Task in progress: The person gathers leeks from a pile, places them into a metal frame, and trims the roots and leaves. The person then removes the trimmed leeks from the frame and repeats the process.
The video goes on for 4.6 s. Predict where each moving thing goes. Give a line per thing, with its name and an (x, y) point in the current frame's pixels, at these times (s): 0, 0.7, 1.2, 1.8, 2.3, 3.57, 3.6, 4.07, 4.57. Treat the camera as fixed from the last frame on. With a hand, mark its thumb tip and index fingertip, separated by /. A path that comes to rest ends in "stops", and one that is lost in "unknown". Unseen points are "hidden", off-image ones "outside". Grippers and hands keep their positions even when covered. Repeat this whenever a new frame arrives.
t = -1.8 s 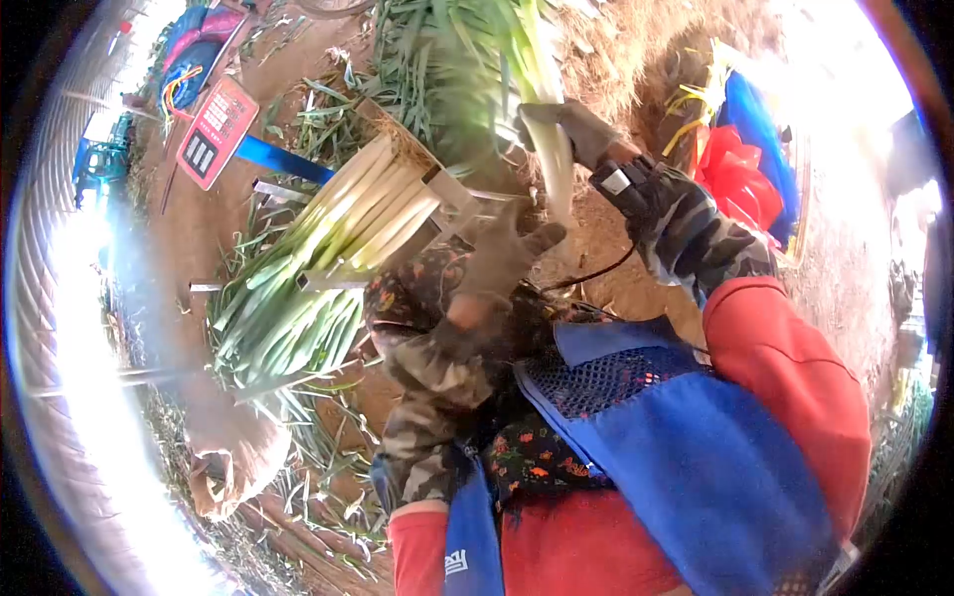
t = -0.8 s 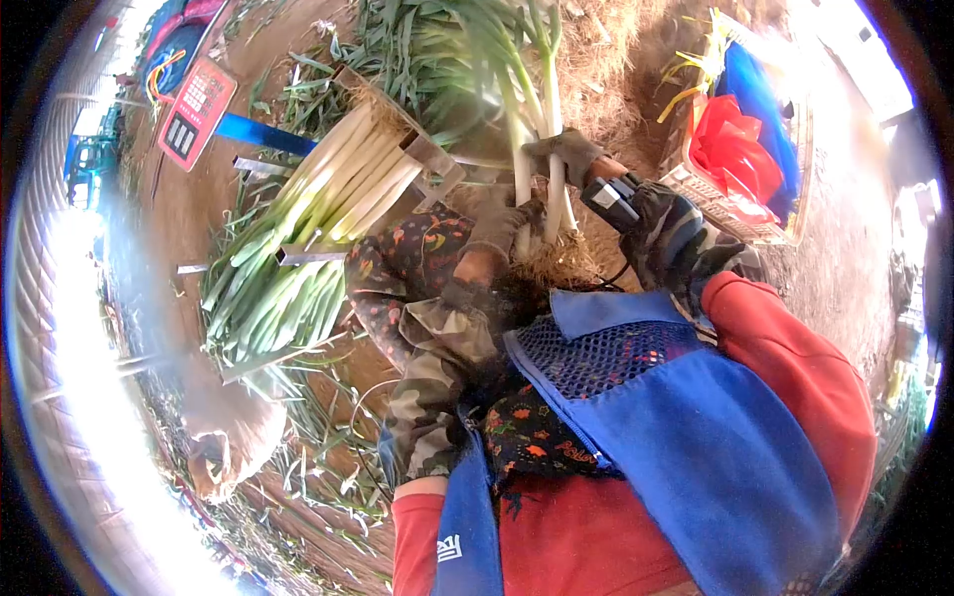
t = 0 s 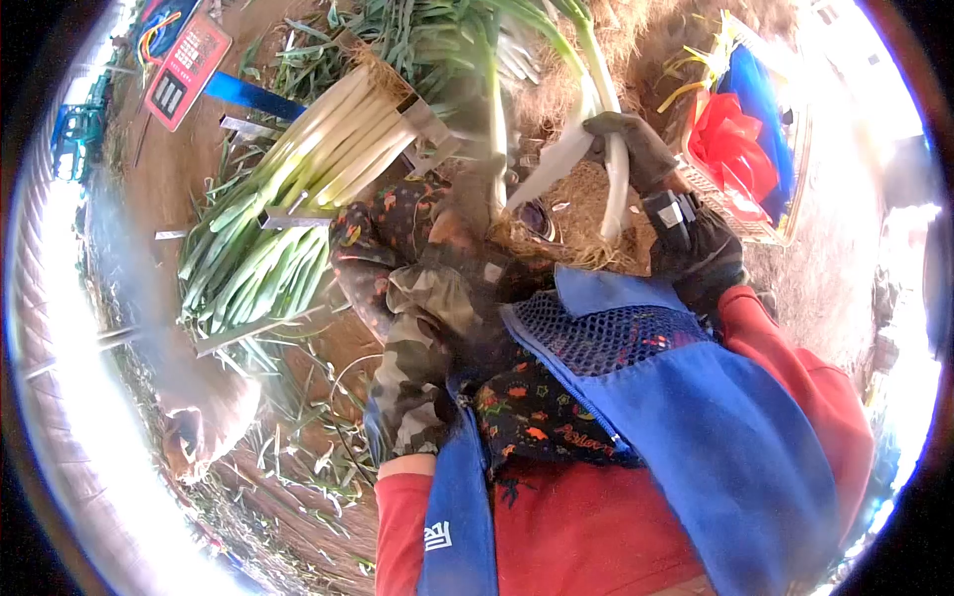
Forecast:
bunch of leeks: (540, 60) (541, 35) (496, 75) (460, 57) (251, 55) (281, 197) (280, 197) (282, 191) (282, 201)
left hand: (500, 155)/(509, 157) (502, 152)/(505, 147) (496, 153)/(490, 147) (367, 266)/(377, 251) (347, 406)/(330, 404) (289, 227)/(268, 205) (290, 227)/(269, 205) (271, 210)/(254, 196) (281, 233)/(261, 216)
right hand: (587, 118)/(581, 120) (570, 99)/(570, 104) (486, 124)/(483, 132) (478, 101)/(465, 111) (295, 104)/(300, 87) (356, 154)/(329, 145) (357, 156)/(331, 144) (361, 164)/(342, 144) (355, 157)/(347, 134)

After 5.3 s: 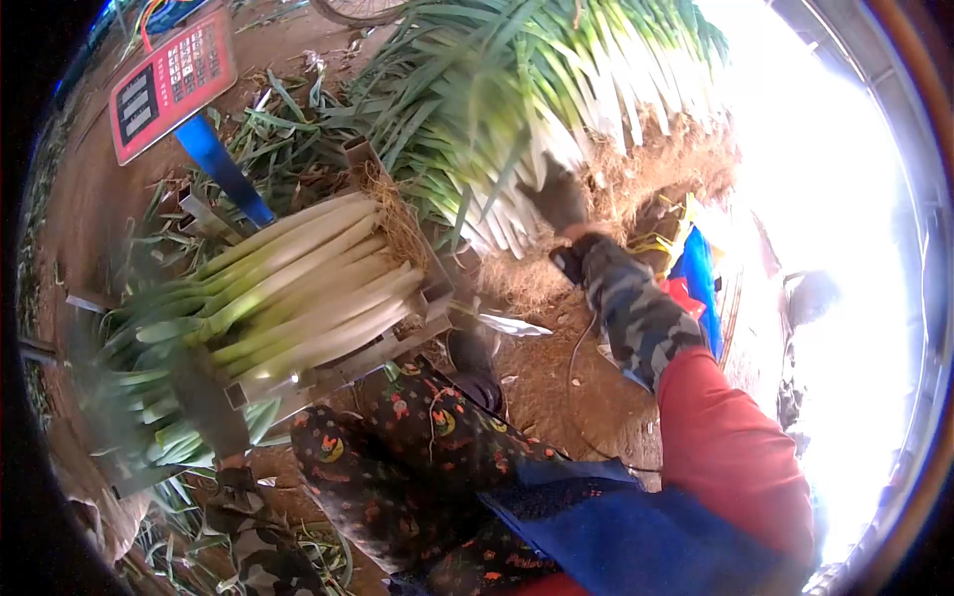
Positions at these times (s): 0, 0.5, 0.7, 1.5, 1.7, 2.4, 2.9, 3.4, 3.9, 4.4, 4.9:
bunch of leeks: hidden (532, 95) (536, 96) (523, 163) (543, 231) (509, 348) (499, 332) (523, 347) (455, 190) (183, 300) (208, 262)
left hand: (213, 381)/(198, 346) (207, 372)/(192, 348) (207, 375)/(194, 351) (184, 376)/(170, 351) (202, 402)/(187, 370) (563, 435)/(561, 441) (573, 434)/(566, 438) (600, 464)/(565, 423) (355, 507)/(356, 490) (258, 474)/(249, 461) (184, 296)/(165, 264)
right hand: (518, 187)/(548, 156) (530, 149)/(560, 117) (540, 148)/(562, 127) (550, 235)/(536, 223) (561, 287)/(551, 293) (519, 397)/(501, 384) (495, 369)/(488, 364) (540, 377)/(526, 376) (470, 354)/(454, 281) (240, 240)/(211, 234) (273, 213)/(258, 191)

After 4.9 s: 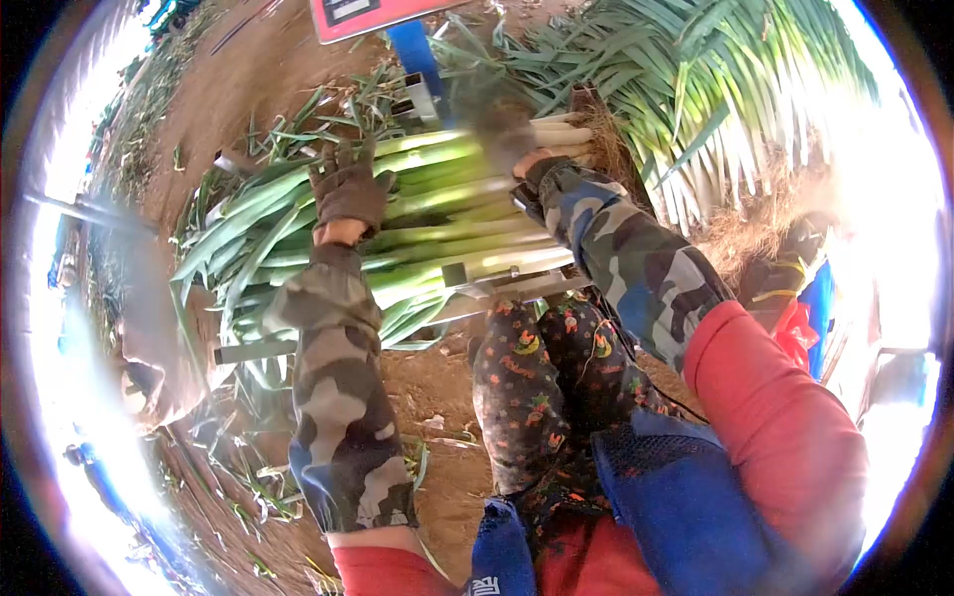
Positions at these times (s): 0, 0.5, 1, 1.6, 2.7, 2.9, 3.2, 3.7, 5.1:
bunch of leeks: (410, 153) (421, 152) (421, 154) (415, 152) (373, 171) (395, 161) (420, 154) stops
left hand: (386, 175)/(370, 142) (387, 170)/(383, 138) (391, 176)/(385, 135) (390, 178)/(382, 129) (297, 232)/(272, 179) (296, 232)/(276, 192) (330, 215)/(317, 171) (462, 258)/(463, 235) (486, 244)/(476, 236)
right hand: (486, 128)/(474, 104) (490, 141)/(483, 121) (462, 145)/(464, 138) (452, 132)/(453, 116) (493, 142)/(489, 118) (492, 141)/(489, 118) (492, 137)/(496, 113) (658, 181)/(653, 147) (772, 119)/(788, 114)

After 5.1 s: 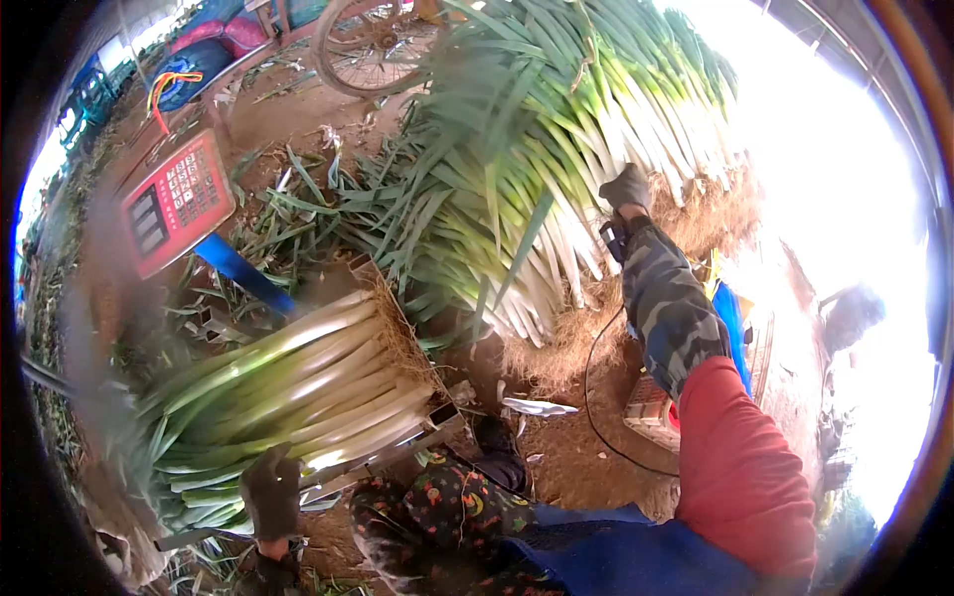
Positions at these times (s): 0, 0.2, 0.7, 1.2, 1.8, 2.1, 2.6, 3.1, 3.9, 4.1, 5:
bunch of leeks: (593, 142) (593, 142) (593, 142) (593, 142) (578, 165) (580, 204) (569, 359) (568, 416) (570, 395) (559, 394) (550, 439)
left hand: (291, 464)/(286, 454) (293, 464)/(286, 451) (295, 457)/(280, 443) (294, 464)/(284, 451) (293, 463)/(288, 451) (288, 457)/(279, 445) (568, 491)/(540, 458) (550, 500)/(547, 481) (539, 477)/(531, 459) (504, 512)/(493, 496) (546, 532)/(534, 499)
right hand: (605, 189)/(626, 172) (600, 197)/(622, 184) (606, 233)/(600, 237) (612, 220)/(626, 222) (577, 227)/(597, 219) (589, 280)/(578, 269) (548, 418)/(528, 418) (562, 462)/(539, 450) (564, 446)/(547, 438) (546, 438)/(533, 435) (562, 487)/(537, 487)

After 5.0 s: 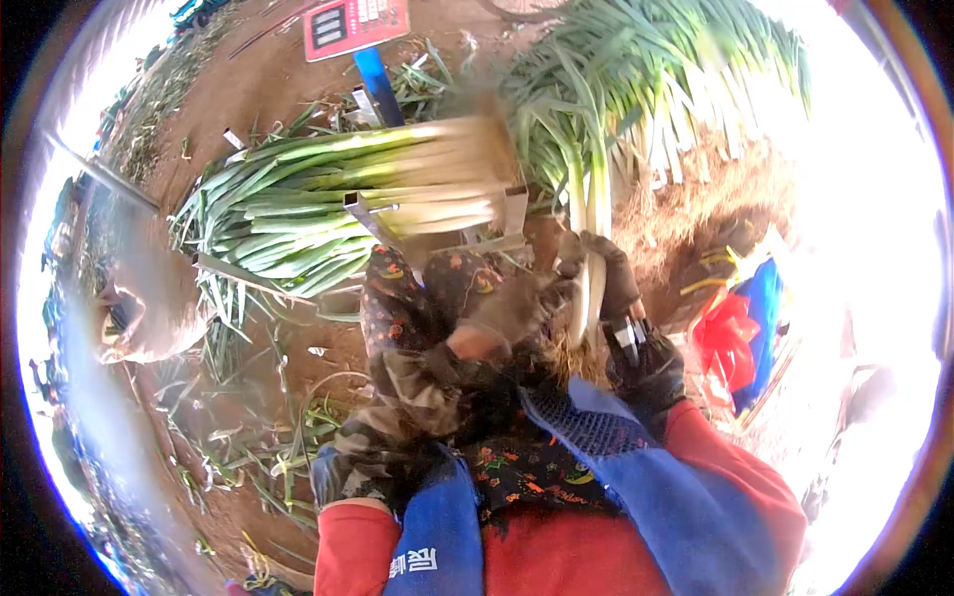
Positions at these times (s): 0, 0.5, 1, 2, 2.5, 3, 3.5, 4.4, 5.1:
bunch of leeks: (590, 171) (484, 116) (243, 214) (311, 381) (312, 340) (330, 300) (367, 284) (220, 165) (342, 186)
left hand: (562, 294)/(562, 264) (395, 120)/(398, 92) (281, 361)/(280, 348) (228, 495)/(231, 492) (295, 483)/(298, 475) (315, 375)/(275, 362) (362, 461)/(349, 453) (99, 325)/(101, 278) (312, 181)/(311, 171)
right hand: (589, 237)/(570, 238) (515, 298)/(508, 275) (336, 341)/(298, 272) (341, 339)/(304, 345) (356, 324)/(322, 320) (294, 298)/(266, 311) (327, 261)/(304, 270) (307, 119)/(263, 113) (416, 155)/(402, 148)

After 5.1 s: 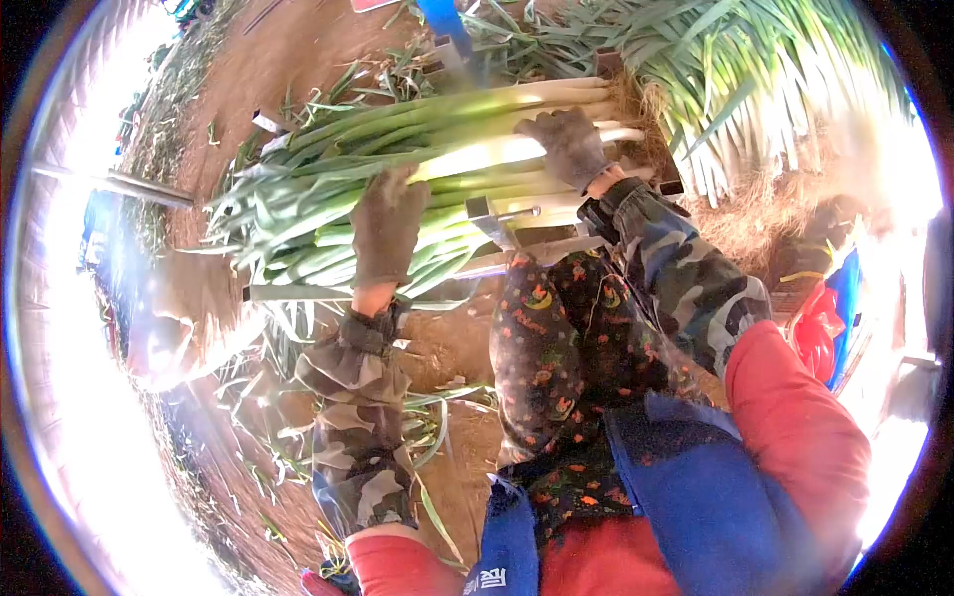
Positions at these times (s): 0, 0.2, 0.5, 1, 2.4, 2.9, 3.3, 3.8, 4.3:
bunch of leeks: (425, 164) (432, 139) (436, 136) (439, 149) (425, 158) stops
left hand: (419, 182)/(411, 166) (428, 158)/(407, 115) (416, 150)/(407, 114) (406, 167)/(404, 125) (422, 161)/(424, 122) (211, 210)/(204, 209) (355, 176)/(347, 173) (282, 188)/(271, 173) (428, 188)/(414, 146)
right hand: (540, 137)/(522, 127) (542, 100)/(518, 89) (539, 100)/(522, 73) (509, 133)/(505, 102) (547, 144)/(533, 105) (553, 141)/(537, 104) (553, 141)/(536, 103) (556, 142)/(545, 108) (557, 144)/(553, 104)

